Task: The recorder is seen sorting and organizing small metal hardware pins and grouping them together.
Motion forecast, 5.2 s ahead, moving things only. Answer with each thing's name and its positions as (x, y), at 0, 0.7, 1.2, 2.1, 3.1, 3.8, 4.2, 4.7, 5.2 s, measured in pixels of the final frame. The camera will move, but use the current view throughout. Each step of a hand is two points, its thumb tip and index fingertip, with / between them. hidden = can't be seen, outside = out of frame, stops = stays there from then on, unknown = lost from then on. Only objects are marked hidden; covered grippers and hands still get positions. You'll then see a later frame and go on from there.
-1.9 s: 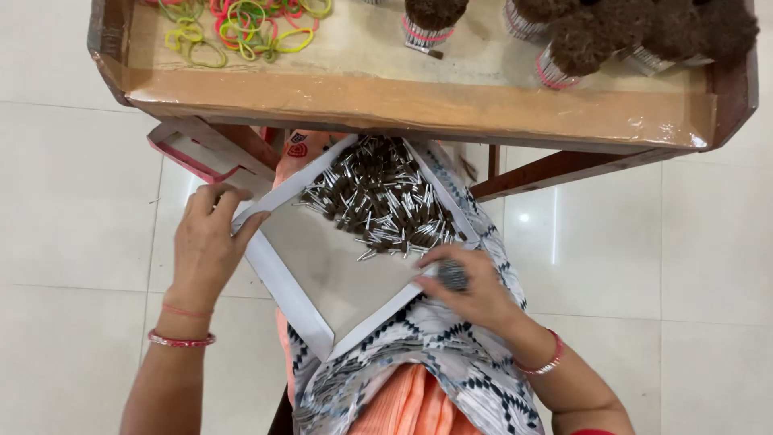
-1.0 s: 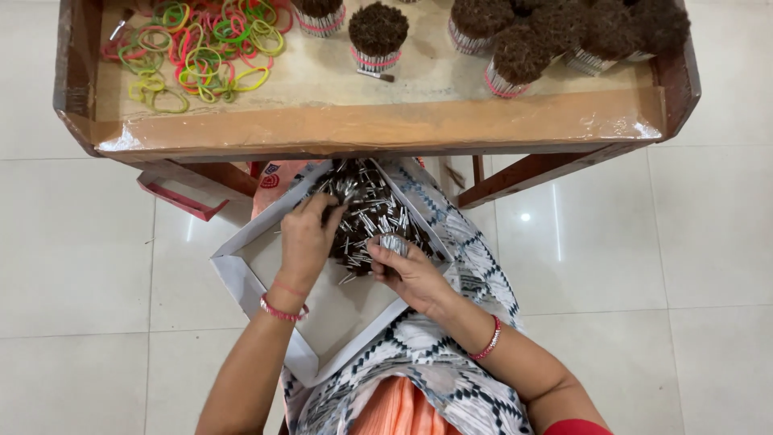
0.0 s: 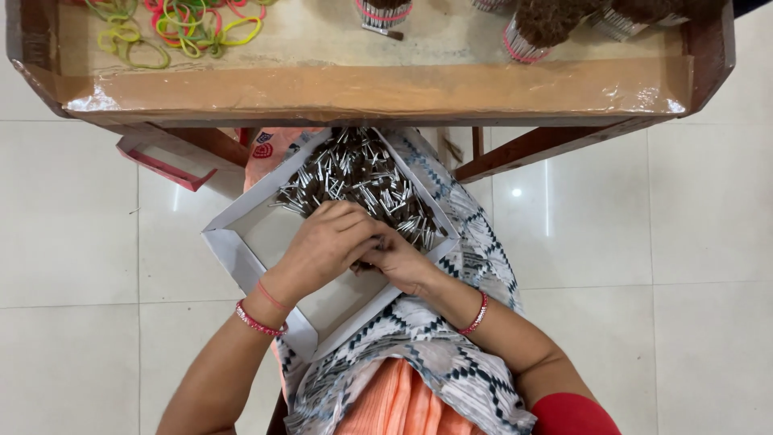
bunch of metal pins with brown bristles: (372, 251) (380, 233) (380, 233) (372, 238) (371, 245) (386, 234) stops
left hand: (373, 247)/(384, 227) (378, 268)/(367, 197) (339, 207)/(345, 191) (324, 192)/(301, 181) (374, 274)/(379, 212) (323, 216)/(304, 199) (345, 237)/(340, 227) (376, 262)/(372, 202) (365, 252)/(365, 220)
right hand: (356, 250)/(350, 243) (370, 229)/(360, 227) (369, 225)/(359, 232) (360, 240)/(354, 236) (365, 248)/(357, 238) (373, 224)/(369, 226) (370, 230)/(365, 222) stops

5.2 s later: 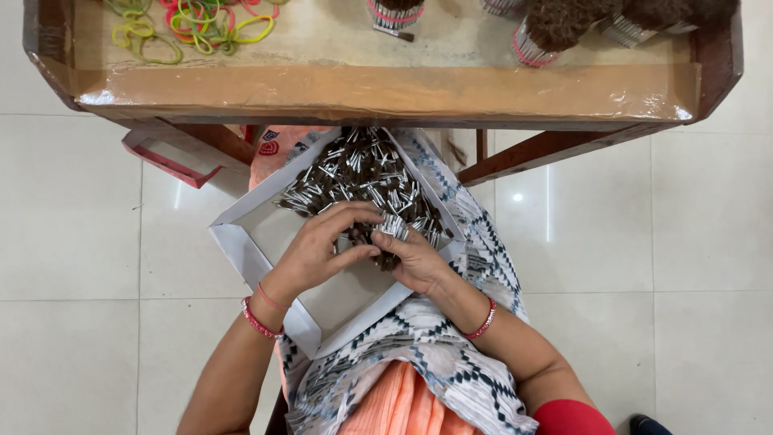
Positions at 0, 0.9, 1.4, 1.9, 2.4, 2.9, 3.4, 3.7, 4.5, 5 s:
bunch of metal pins with brown bristles: (389, 236) (396, 225) (385, 234) (400, 217) (398, 221) (385, 234) (397, 227) (396, 221) (396, 232) (401, 221)
left hand: (375, 253)/(376, 221) (349, 228)/(345, 221) (360, 235)/(377, 212) (384, 248)/(369, 232) (377, 249)/(366, 233) (359, 220)/(361, 211) (351, 182)/(344, 177) (380, 239)/(372, 227) (366, 146)/(349, 131) (361, 177)/(355, 168)
right hand: (379, 233)/(373, 222) (392, 214)/(381, 210) (369, 236)/(367, 232) (398, 205)/(388, 199) (391, 211)/(378, 213) (373, 231)/(369, 223) (387, 218)/(381, 214) (385, 217)/(378, 207) (382, 224)/(375, 221) (394, 212)/(387, 205)

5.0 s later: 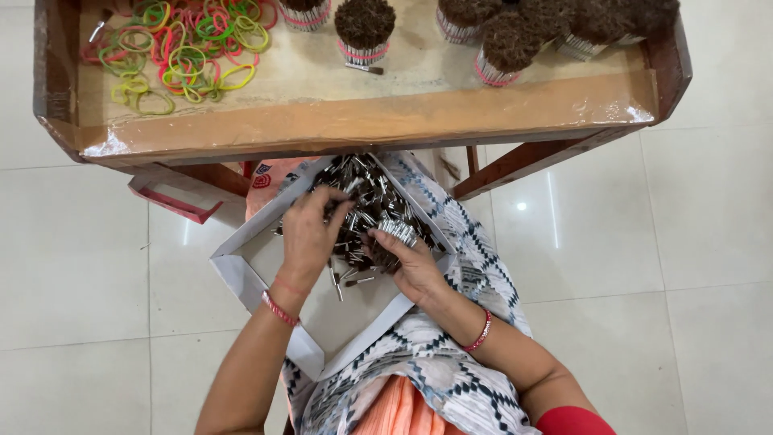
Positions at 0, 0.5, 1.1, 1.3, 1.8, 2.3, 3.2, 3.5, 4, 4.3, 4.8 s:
bunch of metal pins with brown bristles: (391, 242) (389, 241) (384, 248) (386, 245) (380, 247) (370, 262) (383, 249) (393, 242) (391, 242) (394, 241) (394, 235)
left hand: (348, 205)/(341, 197) (355, 255)/(348, 239) (356, 265)/(361, 247) (365, 272)/(360, 255) (339, 263)/(338, 252) (347, 246)/(350, 228) (352, 215)/(347, 193) (367, 182)/(358, 172) (370, 248)/(359, 224) (368, 176)/(346, 163) (373, 239)/(370, 228)
right hand: (382, 234)/(377, 228) (377, 238)/(375, 228) (377, 242)/(369, 241) (374, 241)/(365, 238) (370, 246)/(365, 240) (355, 275)/(351, 262) (370, 252)/(365, 245) (380, 240)/(376, 231) (383, 235)/(381, 223) (381, 239)/(379, 227) (386, 233)/(384, 222)

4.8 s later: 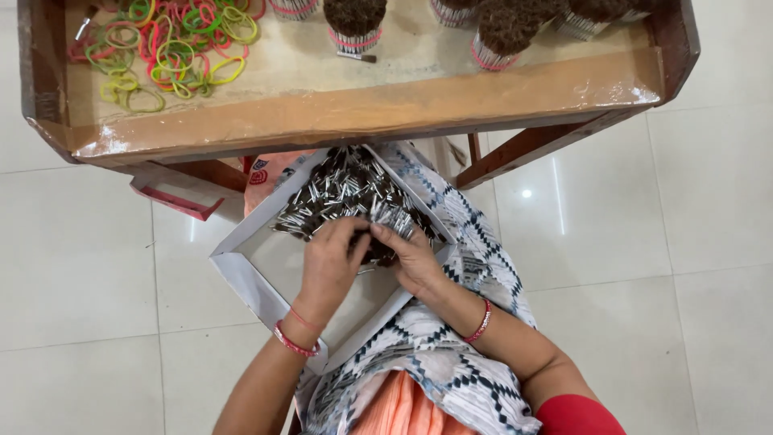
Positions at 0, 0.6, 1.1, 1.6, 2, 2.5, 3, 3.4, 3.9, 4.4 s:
bunch of metal pins with brown bristles: (389, 231) (379, 242) (381, 241) (392, 236) (397, 226) (391, 224) (383, 233) (373, 243) (371, 247) (379, 260)
left hand: (366, 236)/(363, 225) (346, 237)/(344, 223) (355, 259)/(357, 245) (376, 269)/(361, 213) (347, 252)/(341, 243) (377, 260)/(369, 251) (361, 255)/(356, 245) (383, 277)/(358, 205) (336, 249)/(338, 235) (377, 291)/(387, 247)
right hand: (380, 229)/(378, 218) (369, 241)/(366, 225) (371, 238)/(365, 231) (379, 232)/(369, 233) (390, 215)/(381, 214) (382, 214)/(374, 212) (368, 233)/(367, 217) (365, 248)/(361, 226) (360, 253)/(355, 238) (363, 273)/(357, 246)

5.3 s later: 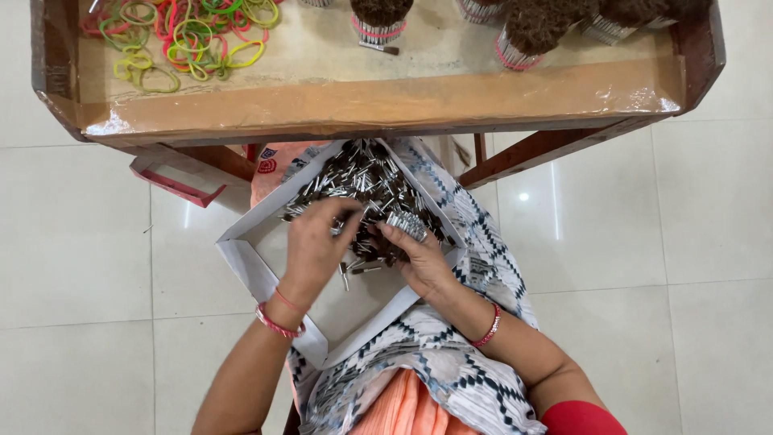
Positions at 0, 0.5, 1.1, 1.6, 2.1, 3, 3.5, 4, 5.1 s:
bunch of metal pins with brown bristles: (400, 234) (396, 236) (392, 242) (396, 241) (408, 239) (424, 228) (460, 209) (411, 231) (406, 233)
left hand: (359, 215)/(356, 206) (357, 226)/(354, 207) (365, 232)/(366, 220) (386, 275)/(378, 244) (377, 240)/(377, 214) (400, 261)/(420, 241) (407, 249)/(408, 240) (388, 242)/(381, 232) (406, 270)/(398, 200)
right hand: (388, 230)/(386, 219) (388, 231)/(385, 223) (381, 240)/(378, 228) (387, 238)/(379, 233) (390, 253)/(384, 237) (419, 226)/(410, 225) (448, 203)/(445, 194) (399, 234)/(398, 218) (393, 235)/(384, 232)

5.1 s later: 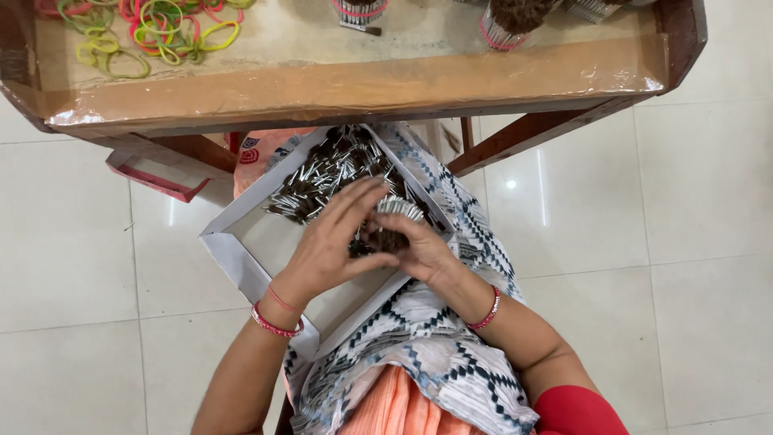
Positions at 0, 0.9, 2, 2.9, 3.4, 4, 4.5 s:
bunch of metal pins with brown bristles: (395, 221) (392, 222) (422, 210) (387, 232) (393, 224) (402, 212) (390, 221)
left hand: (395, 257)/(383, 186) (392, 243)/(369, 191) (369, 217)/(364, 201) (360, 272)/(381, 251) (355, 223)/(350, 213) (376, 245)/(375, 233) (367, 228)/(363, 215)
right hand: (382, 223)/(372, 220) (385, 218)/(378, 199) (405, 211)/(404, 196) (379, 235)/(373, 228) (379, 227)/(376, 210) (389, 212)/(384, 205) (379, 229)/(382, 207)

